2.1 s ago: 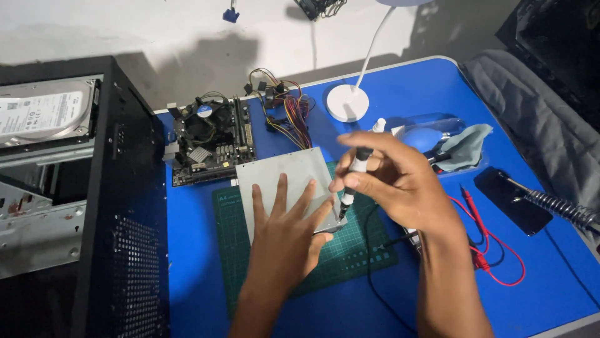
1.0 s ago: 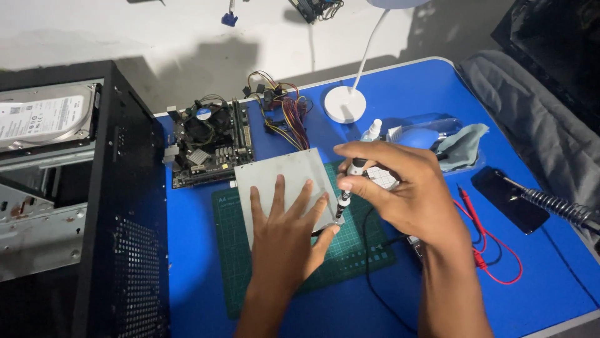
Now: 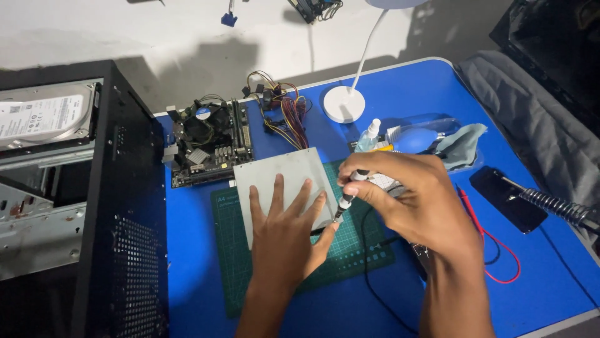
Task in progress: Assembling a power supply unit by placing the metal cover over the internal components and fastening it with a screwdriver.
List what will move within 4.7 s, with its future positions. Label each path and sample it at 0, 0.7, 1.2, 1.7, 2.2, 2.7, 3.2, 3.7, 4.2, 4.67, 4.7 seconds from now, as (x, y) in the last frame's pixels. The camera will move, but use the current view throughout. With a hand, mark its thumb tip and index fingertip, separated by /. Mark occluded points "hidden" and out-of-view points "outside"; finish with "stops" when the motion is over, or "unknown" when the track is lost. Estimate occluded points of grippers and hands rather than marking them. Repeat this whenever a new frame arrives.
black and white screwdriver: (349, 194) (346, 183) (344, 189) (343, 179) (343, 183) (342, 188) (343, 185) (338, 183) (350, 189) stops
left hand: (335, 225)/(323, 194) (336, 226)/(322, 195) (334, 226)/(322, 197) (332, 227)/(322, 201) (335, 225)/(327, 190) (336, 225)/(328, 186) (337, 225)/(325, 196) (336, 217)/(331, 222) stops
right hand: (344, 185)/(344, 172) (344, 182)/(325, 172) (337, 197)/(332, 190) (330, 192)/(319, 172) (323, 206)/(332, 192) (338, 190)/(323, 187) (327, 199)/(331, 189) (337, 182)/(315, 175) (326, 202)/(345, 189) (336, 189)/(333, 186) (334, 191)/(335, 185)

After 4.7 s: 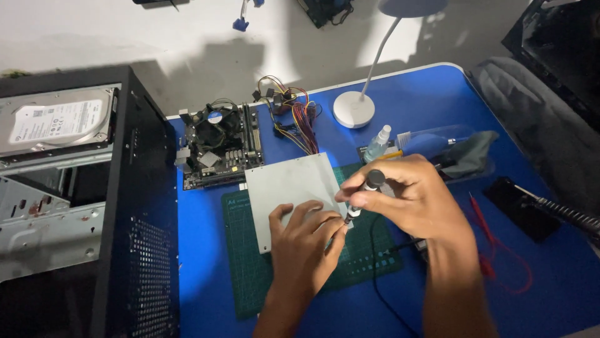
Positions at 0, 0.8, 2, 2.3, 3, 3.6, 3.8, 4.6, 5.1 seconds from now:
left hand: (342, 224)/(340, 227) (325, 229)/(341, 211) (337, 233)/(344, 217) (335, 231)/(341, 207) (355, 210)/(353, 202) (359, 208)/(356, 202) (363, 214)/(351, 215) (376, 228)/(367, 200) (362, 216)/(364, 205)
right hand: (347, 198)/(348, 191) (359, 209)/(360, 201) (352, 209)/(361, 202) (347, 216)/(386, 204) (360, 192)/(350, 189) (360, 199)/(337, 187) (358, 206)/(358, 200) (358, 208)/(382, 202) (366, 207)/(351, 201)

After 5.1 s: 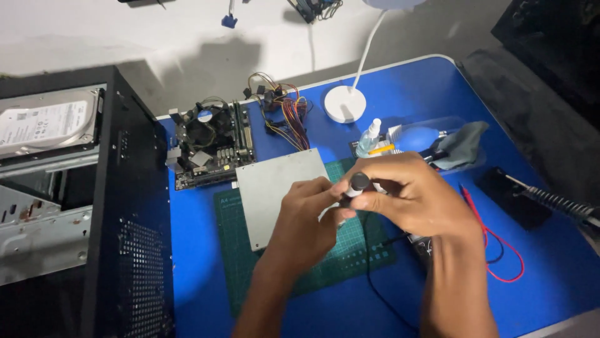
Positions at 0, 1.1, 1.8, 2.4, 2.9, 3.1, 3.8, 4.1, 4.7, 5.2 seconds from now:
left hand: (352, 209)/(354, 198) (357, 219)/(340, 195) (362, 221)/(352, 192) (358, 219)/(357, 188) (343, 215)/(358, 198) (362, 222)/(351, 185) (352, 221)/(346, 195) (355, 214)/(347, 198) (355, 213)/(350, 193) (347, 213)/(351, 189)
right hand: (351, 199)/(339, 194) (337, 204)/(373, 191) (343, 201)/(367, 196) (343, 204)/(361, 193) (345, 205)/(349, 195) (339, 203)/(368, 194) (340, 203)/(358, 194) (350, 205)/(334, 183) (334, 216)/(355, 191) (343, 204)/(369, 198)

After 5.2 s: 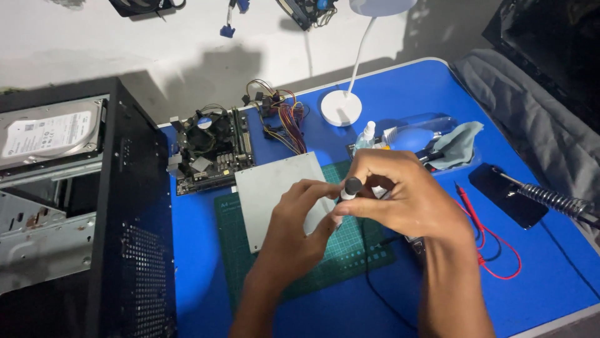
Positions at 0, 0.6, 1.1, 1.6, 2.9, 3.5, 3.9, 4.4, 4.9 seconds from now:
black and white screwdriver: (348, 194) (345, 195) (354, 196) (345, 194) (321, 167) (322, 168) (324, 172) stops
left hand: (339, 214)/(343, 190) (332, 211)/(340, 194) (337, 214)/(343, 205) (346, 217)/(339, 199) (246, 185)/(235, 170) (241, 185)/(236, 169) (244, 184)/(236, 169) (247, 186)/(238, 168) (280, 259)/(262, 194)
right hand: (334, 205)/(359, 199) (335, 206)/(348, 202) (334, 215)/(330, 196) (329, 204)/(332, 204) (306, 172)/(313, 154) stops

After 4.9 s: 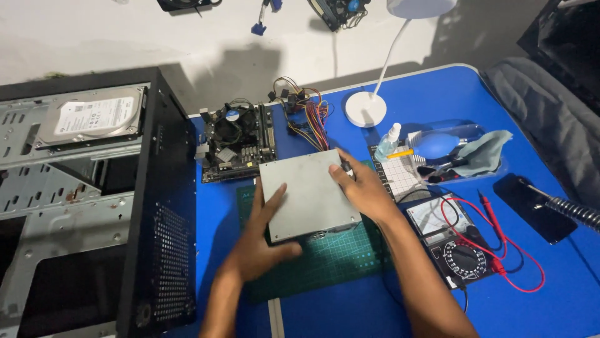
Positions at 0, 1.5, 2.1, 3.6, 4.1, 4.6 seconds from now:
black and white screwdriver: (348, 170) (360, 174) (382, 207) hidden hidden (382, 182)
left hand: (301, 249)/(285, 186) (300, 239)/(286, 207) stops
right hand: (333, 166)/(337, 148) (346, 163)/(343, 179) (374, 167)/(372, 171) (392, 202)/(395, 196) (397, 209)/(392, 199) (366, 179)/(365, 180)

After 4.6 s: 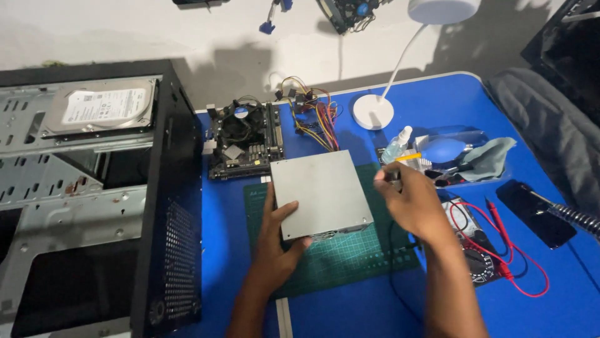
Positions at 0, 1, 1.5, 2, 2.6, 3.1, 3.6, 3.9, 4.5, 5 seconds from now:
black and white screwdriver: (395, 183) (293, 216) (292, 219) (293, 215) (295, 212) (299, 207) (304, 203) (342, 190) (316, 196) (312, 195)
left hand: (311, 240)/(297, 205) (301, 237)/(286, 203) (302, 240)/(286, 205) (302, 240)/(284, 204) (297, 239)/(289, 223) (293, 237)/(292, 231) (292, 237)/(294, 231) (291, 237)/(290, 234) stops
right hand: (378, 179)/(377, 181) (291, 233)/(297, 243) (293, 234)/(295, 247) (295, 228)/(302, 240) (290, 231)/(292, 236) (288, 230)/(298, 229) (285, 228)/(300, 226) (317, 168)/(329, 175) (317, 159)/(320, 183) (302, 177)/(306, 187)

